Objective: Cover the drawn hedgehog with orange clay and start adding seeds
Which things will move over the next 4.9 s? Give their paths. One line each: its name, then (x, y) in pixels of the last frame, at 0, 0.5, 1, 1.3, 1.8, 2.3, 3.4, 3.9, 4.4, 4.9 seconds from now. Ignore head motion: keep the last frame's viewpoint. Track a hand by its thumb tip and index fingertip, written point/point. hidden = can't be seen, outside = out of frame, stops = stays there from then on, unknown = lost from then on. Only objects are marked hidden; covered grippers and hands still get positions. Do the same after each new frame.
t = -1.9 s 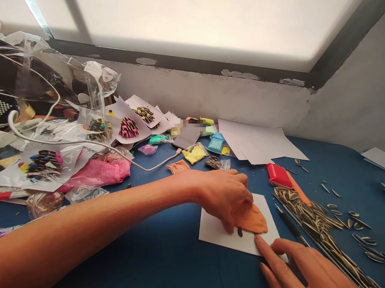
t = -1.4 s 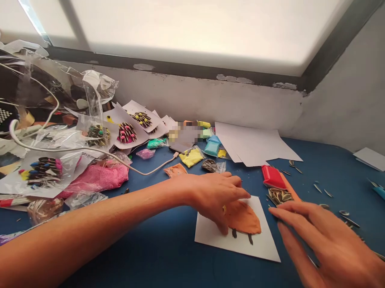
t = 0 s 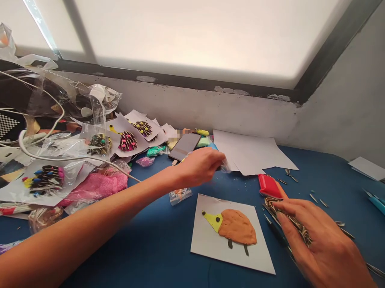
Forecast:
black clay in clear bag: (223, 166) (262, 207) (263, 214) (266, 210) (261, 204) (216, 178) (207, 176) stops
left hand: (218, 164)/(222, 172) (265, 224)/(268, 197) (262, 222)/(275, 209) (256, 200)/(258, 198) (258, 213)/(258, 211) (212, 170)/(211, 171) (222, 203)/(234, 213) (219, 204)/(240, 213) (223, 208)/(237, 215) (220, 202)/(237, 210)
right hand: (278, 216)/(271, 206) (274, 221)/(269, 232) (274, 218)/(262, 214) (282, 206)/(274, 224) (276, 202)/(270, 224) (305, 204)/(292, 202) (258, 221)/(238, 210) (254, 223)/(238, 213) (256, 225)/(238, 212) (266, 234)/(241, 215)

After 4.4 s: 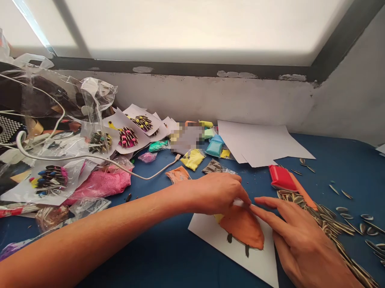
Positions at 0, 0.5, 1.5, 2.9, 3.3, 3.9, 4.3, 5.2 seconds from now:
left hand: (231, 203)/(248, 210) (228, 197)/(247, 205) (231, 197)/(247, 204) (245, 202)/(249, 200) (248, 260)/(273, 216) (249, 259)/(272, 209) (248, 261)/(266, 204) (243, 245)/(267, 204)
right hand: (270, 222)/(248, 207) (282, 232)/(252, 211) (292, 236)/(259, 210) (304, 239)/(267, 218) (295, 244)/(265, 217) (301, 245)/(265, 215) (313, 232)/(286, 193) (292, 238)/(277, 225)

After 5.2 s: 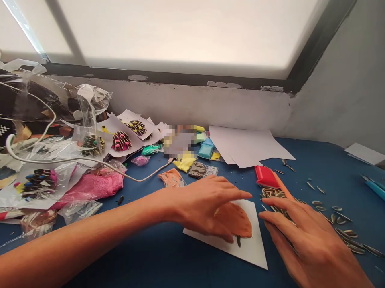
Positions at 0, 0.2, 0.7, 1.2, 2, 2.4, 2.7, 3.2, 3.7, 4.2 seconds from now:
left hand: (231, 237)/(251, 198) (232, 254)/(253, 204) (234, 254)/(252, 204) (232, 248)/(252, 203) (214, 178)/(218, 182) (211, 176)/(214, 184) (211, 176)/(214, 181) (214, 193)/(214, 196) (215, 192)/(216, 199) (218, 192)/(220, 200)
right hand: (272, 226)/(260, 217) (276, 229)/(250, 213) (277, 227)/(249, 209) (272, 227)/(245, 206) (288, 225)/(259, 206) (264, 229)/(267, 232) (265, 225)/(264, 230) (298, 204)/(293, 206) (288, 210)/(290, 217) (299, 203)/(292, 209)

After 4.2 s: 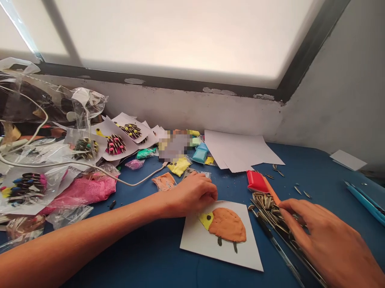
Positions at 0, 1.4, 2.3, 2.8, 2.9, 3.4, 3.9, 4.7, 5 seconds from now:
striped sunflower seed: hidden hidden hidden (251, 206) (249, 205) (235, 206) (220, 206) (217, 207) (217, 208)
right hand: (285, 207)/(279, 213) (220, 216)/(214, 217) (219, 214)/(214, 216) (255, 203)/(254, 208) (251, 204)/(247, 206) (241, 197)/(243, 201) (222, 207)/(219, 210) (220, 209)/(214, 212) (220, 209)/(213, 211)

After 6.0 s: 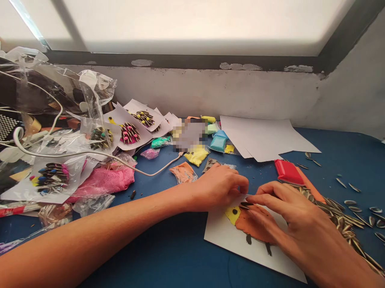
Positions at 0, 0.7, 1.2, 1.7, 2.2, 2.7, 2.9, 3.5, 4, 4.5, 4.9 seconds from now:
striped sunflower seed: hidden hidden hidden hidden hidden hidden hidden hidden hidden (275, 199) (259, 199)
left hand: (236, 191)/(241, 198) (241, 194)/(243, 196) (236, 192)/(242, 201) (238, 197)/(240, 205) (238, 199)/(240, 207) (240, 199)/(240, 204) (239, 199)/(240, 204) (234, 189)/(242, 195) stops
right hand: (252, 209)/(245, 206) (256, 206)/(242, 206) (258, 204)/(244, 206) (256, 204)/(240, 207) (261, 206)/(251, 204) (251, 207)/(249, 211) (252, 205)/(250, 212) (307, 209)/(312, 218) (299, 209)/(298, 217) (280, 198)/(273, 201) (263, 198)/(256, 205)

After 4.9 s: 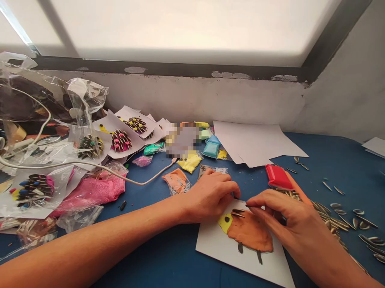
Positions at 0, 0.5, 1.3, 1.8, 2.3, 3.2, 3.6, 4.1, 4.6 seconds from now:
striped sunflower seed: (250, 206) (252, 199) (251, 203) (243, 209) (239, 208) (243, 210) stops
striped sunflower seed: hidden hidden hidden hidden hidden hidden hidden (274, 199) (263, 204)
left hand: (228, 195)/(236, 200) (229, 195)/(239, 200) (235, 188)/(245, 194) (228, 197)/(240, 205) (233, 203)/(234, 210) (230, 198)/(238, 207) stops
right hand: (253, 205)/(247, 212) (258, 200)/(251, 202) (257, 202)/(254, 210) (252, 209)/(241, 211) (246, 209)/(236, 213) (297, 193)/(291, 200) (286, 199)/(280, 204) (277, 198)/(273, 203) (267, 203)/(263, 210)

